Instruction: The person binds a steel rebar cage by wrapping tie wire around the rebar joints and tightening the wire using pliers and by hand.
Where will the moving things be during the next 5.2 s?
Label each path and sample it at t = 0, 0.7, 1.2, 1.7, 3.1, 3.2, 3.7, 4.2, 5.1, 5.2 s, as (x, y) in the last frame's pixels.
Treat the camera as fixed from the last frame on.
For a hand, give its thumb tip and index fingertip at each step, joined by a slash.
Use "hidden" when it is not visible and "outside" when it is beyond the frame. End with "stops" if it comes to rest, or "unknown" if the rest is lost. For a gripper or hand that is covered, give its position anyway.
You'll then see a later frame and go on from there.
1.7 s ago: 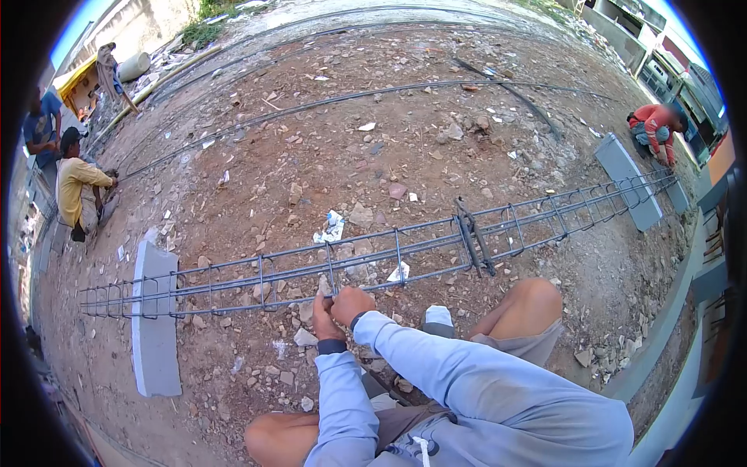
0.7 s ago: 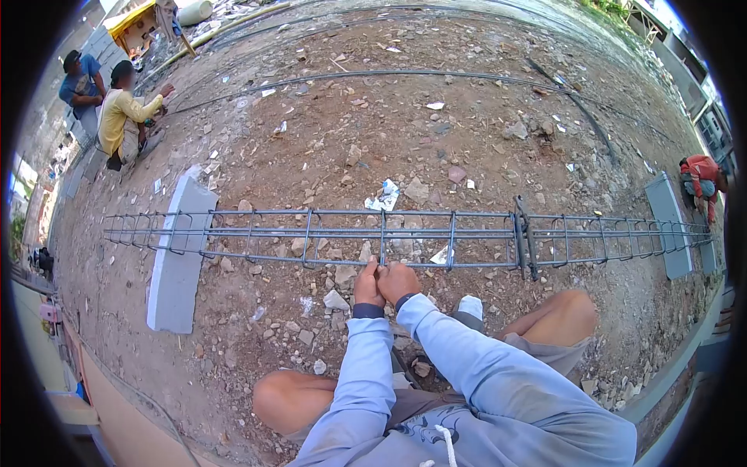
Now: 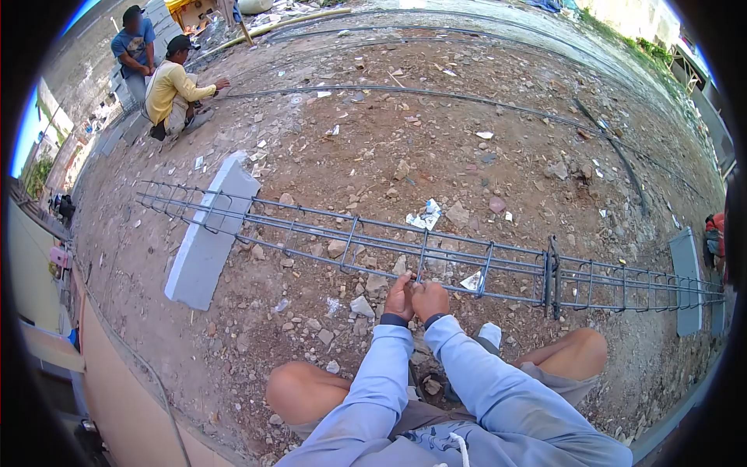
dark metal pliers: (552, 277) (552, 277) (552, 277) (552, 277) (552, 261) (554, 259) (536, 263) (451, 284) (437, 295) (437, 301)
left hand: (406, 272)/(413, 275) (411, 276)/(418, 274) (412, 277)/(415, 276) (405, 277)/(411, 271) (413, 281)/(423, 286) (414, 280)/(422, 285) (415, 281)/(423, 289) (413, 286)/(422, 289) stops
right hand: (415, 285)/(421, 288) (417, 284)/(421, 288) (427, 302)/(429, 304) (401, 281)/(407, 280) (542, 281)/(561, 270) (547, 279)/(563, 269) (537, 261)/(532, 261) (468, 307)/(462, 285) (454, 310)/(459, 294) (452, 322)/(462, 315)

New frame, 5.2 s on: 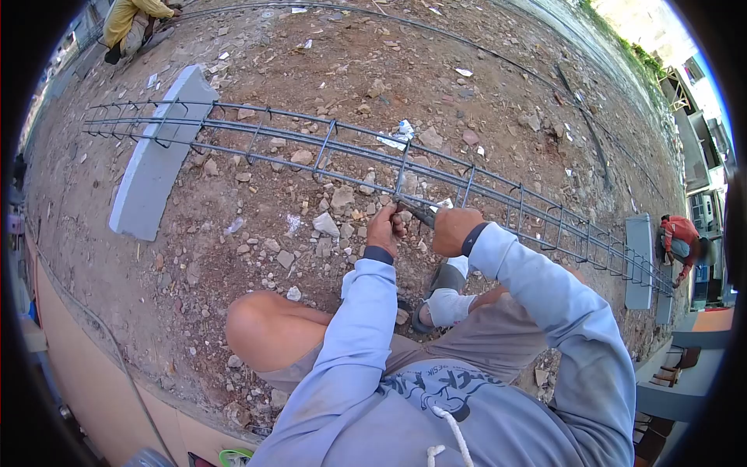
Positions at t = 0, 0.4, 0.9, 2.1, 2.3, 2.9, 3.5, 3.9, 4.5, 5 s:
dark metal pliers: (424, 215) (415, 244) (415, 247) (431, 242) (433, 245) (427, 248) (416, 251) (413, 252) (422, 252) (415, 255)
left hand: (390, 205)/(399, 209) (408, 201)/(423, 209) (413, 203)/(417, 209) (419, 209)/(426, 213) (419, 208)/(425, 213) (422, 210)/(418, 220) (409, 209)/(422, 212) (413, 208)/(417, 220) (419, 203)/(420, 220) (409, 202)/(420, 205)
right hand: (442, 239)/(450, 233) (406, 253)/(402, 261) (406, 262)/(404, 270) (424, 270)/(447, 253) (437, 271)/(456, 253) (422, 266)/(417, 272) (405, 266)/(404, 277) (401, 263)/(399, 273) (414, 271)/(430, 263) (425, 270)/(404, 269)

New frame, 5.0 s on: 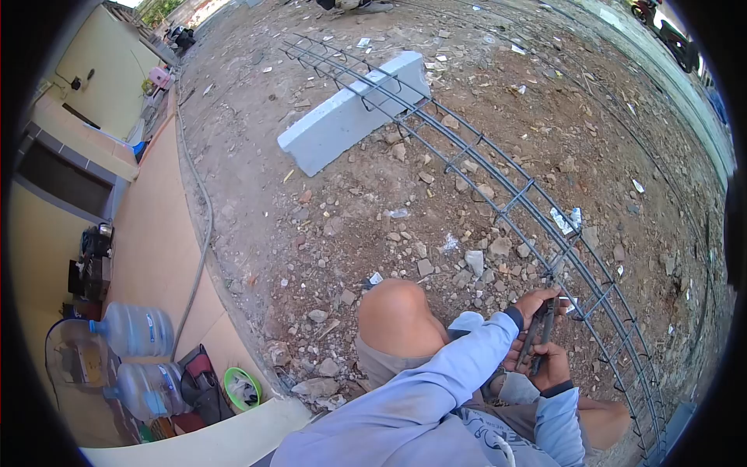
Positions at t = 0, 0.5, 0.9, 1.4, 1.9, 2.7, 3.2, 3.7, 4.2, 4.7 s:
dark metal pliers: (538, 332) (535, 330) (533, 323) (540, 331) (539, 329) (532, 335) (535, 350) (546, 352) stops
thin tie wire: hidden hidden hidden hidden hidden hidden hidden (559, 344) (578, 333) (584, 323)
left hand: (557, 286)/(562, 293) (557, 291)/(556, 296) (554, 286)/(558, 297) (556, 294)/(554, 301) (559, 287)/(537, 288) (547, 293)/(541, 298) (547, 311)/(538, 315) (571, 328)/(566, 327) (584, 323)/(589, 317) (585, 324)/(598, 313)
right hand: (539, 348)/(523, 338) (526, 331)/(512, 334) (520, 328)/(514, 335) (536, 336)/(528, 345) (530, 349)/(527, 354) (523, 349)/(527, 341) (531, 350)/(536, 348) (557, 352)/(552, 351) (572, 338)/(571, 332) (580, 325)/(579, 319)

